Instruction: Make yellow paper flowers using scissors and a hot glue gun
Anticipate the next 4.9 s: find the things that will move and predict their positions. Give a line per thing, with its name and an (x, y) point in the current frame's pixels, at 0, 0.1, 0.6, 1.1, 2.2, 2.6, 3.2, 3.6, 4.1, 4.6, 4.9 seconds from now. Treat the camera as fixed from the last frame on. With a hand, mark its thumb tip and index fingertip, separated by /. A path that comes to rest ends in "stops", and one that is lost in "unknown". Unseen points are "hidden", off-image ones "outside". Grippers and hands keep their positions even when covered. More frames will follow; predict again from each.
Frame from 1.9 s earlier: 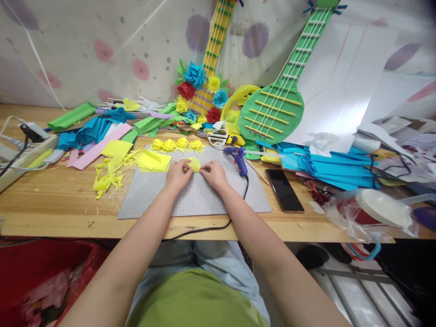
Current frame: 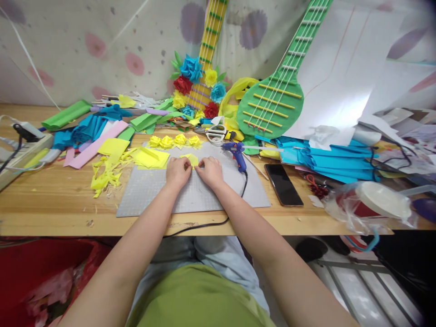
left hand: (190, 167)/(191, 167) (190, 167)/(191, 167) (194, 168)/(191, 167) (173, 167)/(181, 160) (184, 167)/(186, 160) (186, 168)/(190, 162) (189, 168)/(191, 169) (189, 166)/(188, 167) (190, 165)/(188, 168) (190, 165)/(194, 166) (194, 166)/(194, 167)
right hand: (196, 167)/(199, 167) (197, 167)/(199, 167) (200, 167)/(199, 167) (201, 167)/(199, 166) (200, 166)/(192, 156) (201, 164)/(197, 157) (202, 167)/(200, 159) (202, 166)/(200, 159) (202, 165)/(200, 159) (201, 165)/(197, 165) (199, 166)/(198, 165)

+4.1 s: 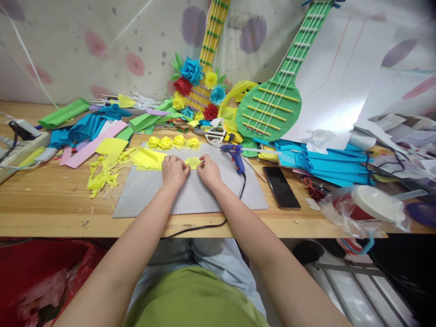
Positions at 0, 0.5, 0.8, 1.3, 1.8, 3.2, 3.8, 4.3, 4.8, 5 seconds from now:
left hand: (188, 166)/(187, 169) (189, 166)/(192, 167) (192, 167)/(192, 168) (185, 169)/(191, 165) (181, 168)/(187, 162) (196, 158)/(195, 155) unknown

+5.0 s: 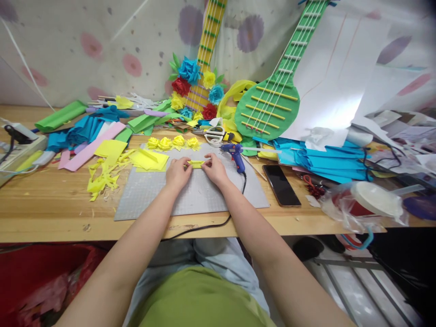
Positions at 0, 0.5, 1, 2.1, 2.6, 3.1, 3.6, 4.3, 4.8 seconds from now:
left hand: (190, 166)/(191, 161) (190, 166)/(188, 158) (191, 166)/(191, 162) (185, 168)/(192, 166) (192, 159)/(190, 159) (193, 166)/(193, 165) (193, 166)/(192, 167) (190, 170)/(193, 170) (194, 170)/(196, 164)
right hand: (203, 166)/(203, 158) (204, 166)/(202, 158) (202, 165)/(201, 163) (210, 164)/(204, 161) (205, 163)/(203, 163) (204, 162)/(203, 161) (203, 167)/(200, 163) (203, 172)/(201, 171) (202, 170)/(200, 163)

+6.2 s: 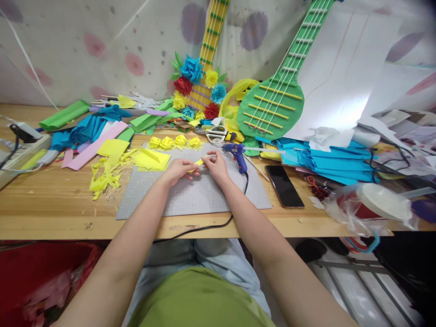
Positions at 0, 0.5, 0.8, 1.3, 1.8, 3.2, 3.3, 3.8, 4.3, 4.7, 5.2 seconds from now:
right hand: (202, 157)/(208, 155) (200, 157)/(207, 154) (197, 161)/(205, 153) (205, 155)/(213, 152) (207, 153)/(210, 150) (208, 155)/(216, 150) (208, 155)/(217, 150) (210, 155)/(219, 150) (208, 155)/(216, 150) (208, 155)/(216, 150) (212, 154)/(220, 151)

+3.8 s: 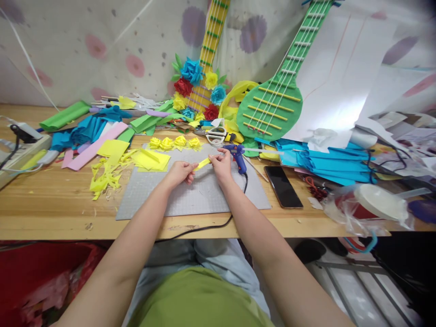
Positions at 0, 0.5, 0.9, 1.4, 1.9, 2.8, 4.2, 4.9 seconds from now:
small folded yellow paper strip: (203, 163) (199, 167) (202, 164) (203, 163) (201, 164) (196, 162) (188, 158) (188, 158)
thin yellow paper sheet: (151, 160) (151, 160) (151, 160) (151, 160) (151, 160) (151, 160) (151, 160) (165, 155)
left hand: (200, 164)/(193, 173) (198, 160)/(195, 166) (202, 163)/(196, 170) (199, 167)/(192, 170) (206, 170)/(201, 167) (199, 169)/(193, 167) (155, 148)/(161, 146) (172, 147)/(172, 145)
right hand: (210, 155)/(219, 151) (208, 156)/(216, 151) (207, 156)/(216, 151) (211, 155)/(220, 152) (206, 156)/(214, 151) (209, 156)/(215, 153) (206, 163)/(210, 158) (205, 157)/(208, 156)

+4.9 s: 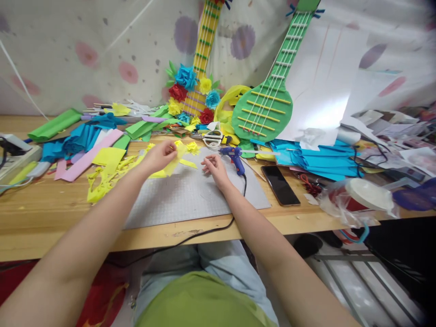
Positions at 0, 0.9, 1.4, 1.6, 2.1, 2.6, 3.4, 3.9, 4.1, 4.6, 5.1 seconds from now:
thin yellow paper sheet: (166, 161) (201, 167) (172, 153) (142, 157) (131, 164) stops
yellow paper sheet: hidden (156, 167) (156, 167) (156, 167) (156, 167) (159, 168) (166, 142) (191, 168) stops
left hand: (171, 153)/(171, 150) (198, 169)/(193, 158) (165, 153)/(160, 144) (134, 153)/(130, 142) (162, 171)/(159, 169) (161, 169)/(159, 167) (158, 146)/(156, 147) (197, 171)/(193, 163) (189, 174)/(188, 172) (191, 175)/(190, 172) (187, 171)/(185, 165)
right hand: (204, 161)/(207, 159) (205, 165)/(209, 161) (207, 163)/(210, 158) (206, 165)/(209, 160) (206, 167)/(208, 162) (205, 167)/(205, 164) (188, 154)/(186, 145) (203, 168)/(199, 168) (208, 171)/(204, 170) (206, 173)/(203, 168) (204, 169)/(204, 165)

